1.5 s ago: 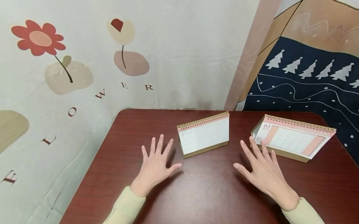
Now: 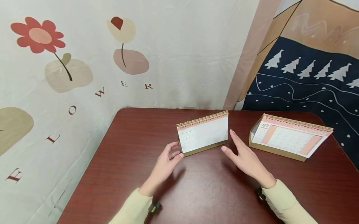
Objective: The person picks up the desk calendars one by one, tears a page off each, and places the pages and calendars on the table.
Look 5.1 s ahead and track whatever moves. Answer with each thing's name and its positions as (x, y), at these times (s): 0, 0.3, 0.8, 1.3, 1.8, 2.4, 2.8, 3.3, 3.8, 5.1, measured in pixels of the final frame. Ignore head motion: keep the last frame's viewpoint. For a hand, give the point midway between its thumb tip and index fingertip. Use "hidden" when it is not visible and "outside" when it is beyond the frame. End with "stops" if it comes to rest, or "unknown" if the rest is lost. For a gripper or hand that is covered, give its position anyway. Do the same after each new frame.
desk calendar with white memo page: (204, 133) (204, 133) (205, 133) (207, 133) (210, 132) (213, 131) stops
left hand: (175, 149) (177, 150) (180, 153) (180, 151) (180, 147) (182, 143) (183, 143) (184, 147) stops
right hand: (222, 140) (222, 136) (221, 135) (223, 136) (227, 138) (229, 139) (230, 139) (230, 139) (232, 137) (198, 144)

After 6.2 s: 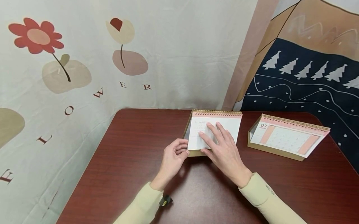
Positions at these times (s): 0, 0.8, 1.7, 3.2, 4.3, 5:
single June calendar page: hidden (214, 132) (213, 131) (213, 128) (213, 125) (211, 125)
right hand: (196, 143) (197, 146) (199, 147) (206, 142) (216, 138) (216, 137)

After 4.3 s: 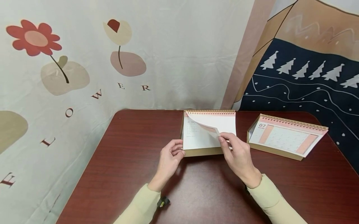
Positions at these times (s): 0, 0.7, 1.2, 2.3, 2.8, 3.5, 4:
desk calendar with white memo page: (209, 135) (207, 136) (209, 136) (207, 137) (208, 138) (197, 139) (200, 139)
single June calendar page: (211, 125) (209, 125) (213, 123) (220, 121) (223, 119) (267, 104) (275, 105)
left hand: (179, 148) (180, 148) (181, 146) (179, 147) (179, 148) (167, 148) (168, 148)
right hand: (214, 138) (215, 138) (220, 133) (233, 115) (236, 111) (290, 98) (300, 99)

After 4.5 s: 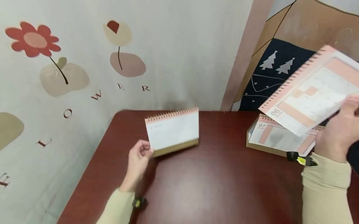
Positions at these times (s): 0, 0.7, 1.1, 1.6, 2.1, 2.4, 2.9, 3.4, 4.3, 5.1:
single June calendar page: (314, 91) (261, 117) (243, 129) (225, 140) (215, 146) (204, 151) (194, 157) (198, 165) (198, 172) (199, 173)
left hand: (149, 148) (151, 141) stops
right hand: (342, 95) (283, 110) (260, 120) (236, 133) (223, 141) (212, 148) (197, 163) (192, 176) (188, 192) (184, 195)

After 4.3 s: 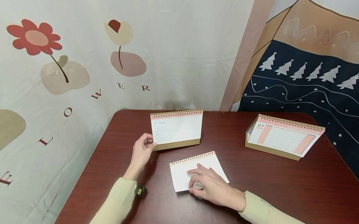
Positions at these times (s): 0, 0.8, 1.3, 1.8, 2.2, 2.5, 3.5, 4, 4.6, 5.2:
single June calendar page: (197, 172) (198, 173) (198, 173) (196, 173) (192, 175) stops
left hand: (150, 142) (151, 142) (150, 142) (150, 141) (148, 140) (147, 139) (146, 139) (143, 133) (179, 133) (220, 142)
right hand: (187, 192) (183, 194) (194, 192) (200, 194) (195, 195) (192, 196) (211, 172) (248, 154) (314, 140) (324, 132)

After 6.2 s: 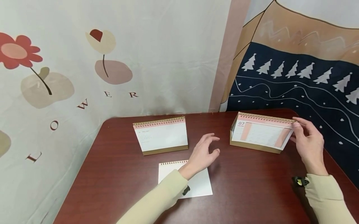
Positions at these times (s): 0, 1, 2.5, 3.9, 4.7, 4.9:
pink desk calendar showing 07: (263, 132) (246, 132) (243, 132) (239, 133) stops
right hand: (290, 121) (272, 118) (270, 119) (268, 117) (226, 139) (223, 141)

